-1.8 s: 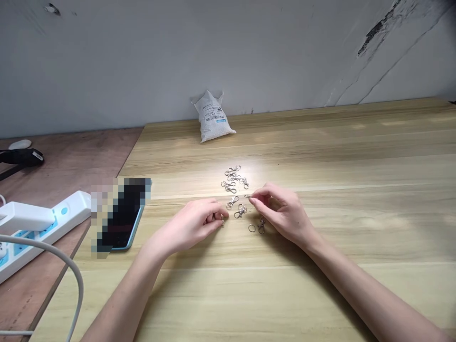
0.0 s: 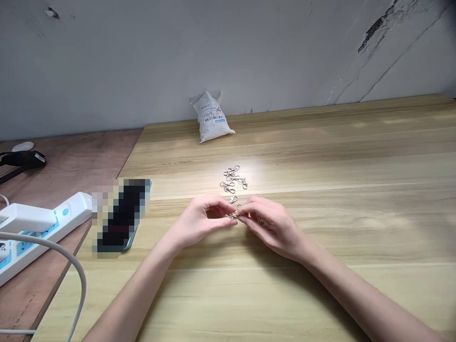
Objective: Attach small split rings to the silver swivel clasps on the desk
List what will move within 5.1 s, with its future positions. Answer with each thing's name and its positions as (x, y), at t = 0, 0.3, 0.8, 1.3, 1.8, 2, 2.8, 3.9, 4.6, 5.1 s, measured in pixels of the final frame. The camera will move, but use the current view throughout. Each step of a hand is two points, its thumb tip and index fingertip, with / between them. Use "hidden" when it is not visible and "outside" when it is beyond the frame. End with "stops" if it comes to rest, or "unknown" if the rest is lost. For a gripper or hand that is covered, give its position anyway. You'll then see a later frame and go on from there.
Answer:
left hand: (238, 222)/(237, 217) (238, 225)/(234, 226) (238, 223)/(235, 228) (238, 226)/(241, 220) (240, 223)/(237, 215) (240, 225)/(235, 217) (238, 220)/(237, 221) (239, 218)/(234, 222) stops

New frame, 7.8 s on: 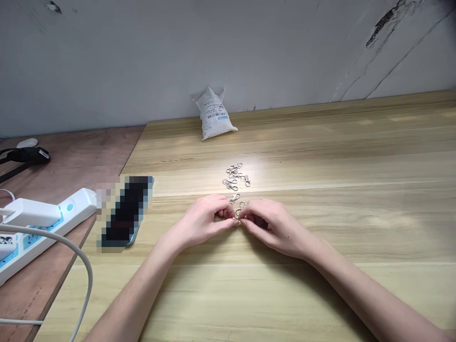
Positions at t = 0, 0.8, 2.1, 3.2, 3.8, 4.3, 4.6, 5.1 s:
left hand: (238, 221)/(233, 223) (239, 221)/(234, 222) (238, 221)/(233, 222) (238, 219)/(234, 222) (244, 220)/(234, 223) (248, 222)/(237, 223) (245, 221)/(241, 222) (240, 220)/(240, 221)

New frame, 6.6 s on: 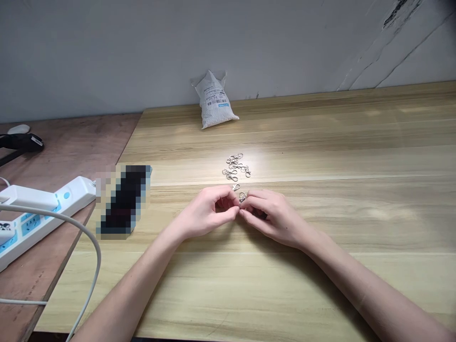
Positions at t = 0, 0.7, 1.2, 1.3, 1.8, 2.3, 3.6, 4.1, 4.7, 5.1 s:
left hand: (238, 211)/(238, 212) (237, 210)/(238, 212) (237, 212)/(238, 214) (237, 211)/(238, 214) (237, 207)/(237, 210) (236, 206)/(236, 209) (236, 198)/(239, 199) (234, 198)/(237, 200) (233, 204)/(235, 207) (235, 209)/(235, 212)
right hand: (244, 211)/(248, 218) (243, 213)/(246, 220) (244, 214)/(246, 220) (244, 213)/(247, 220) (245, 210)/(237, 205) (247, 208)/(248, 210) (243, 202)/(237, 206) (245, 201)/(241, 202) (244, 204)/(242, 207) (245, 209)/(241, 211)

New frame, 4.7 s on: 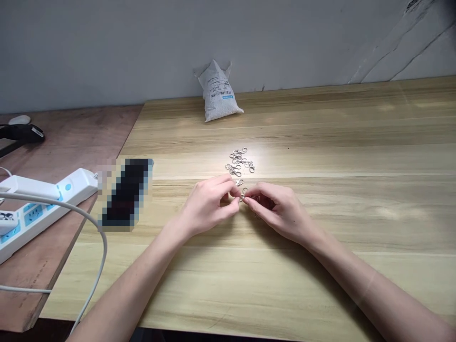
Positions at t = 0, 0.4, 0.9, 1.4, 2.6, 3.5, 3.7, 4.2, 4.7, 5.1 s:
small metal split ring: (242, 198) hidden hidden hidden (245, 188) (243, 189) (243, 189) hidden hidden hidden
left hand: (236, 199)/(238, 202) (238, 205)/(238, 207) (237, 204)/(238, 207) (238, 200)/(237, 202) (239, 191)/(243, 194) (237, 189)/(240, 190) (236, 189)/(239, 190) (236, 187)/(242, 188) (236, 186)/(240, 188) (236, 184)/(239, 185)
right hand: (248, 200)/(245, 203) (248, 204)/(244, 206) (248, 205)/(245, 206) (248, 200)/(240, 199) (255, 189)/(252, 189) (254, 193)/(250, 189) (251, 196)/(245, 193) (247, 204)/(236, 203) (244, 202)/(237, 202) (249, 200)/(240, 199)

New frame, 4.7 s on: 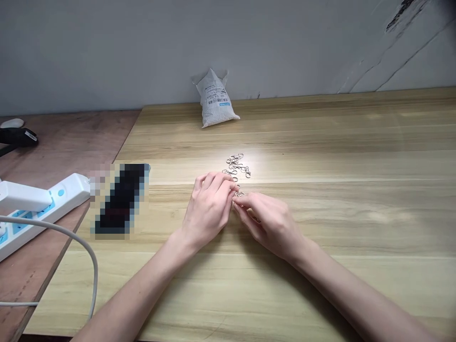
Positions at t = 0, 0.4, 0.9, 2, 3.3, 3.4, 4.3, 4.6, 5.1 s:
right hand: (241, 208)/(233, 208) (246, 206)/(236, 205) (242, 199)/(243, 192) (249, 199)/(235, 195) (244, 199)/(239, 210) (243, 201)/(240, 213) (246, 201)/(247, 209) (246, 202)/(248, 209) (252, 197)/(242, 191)

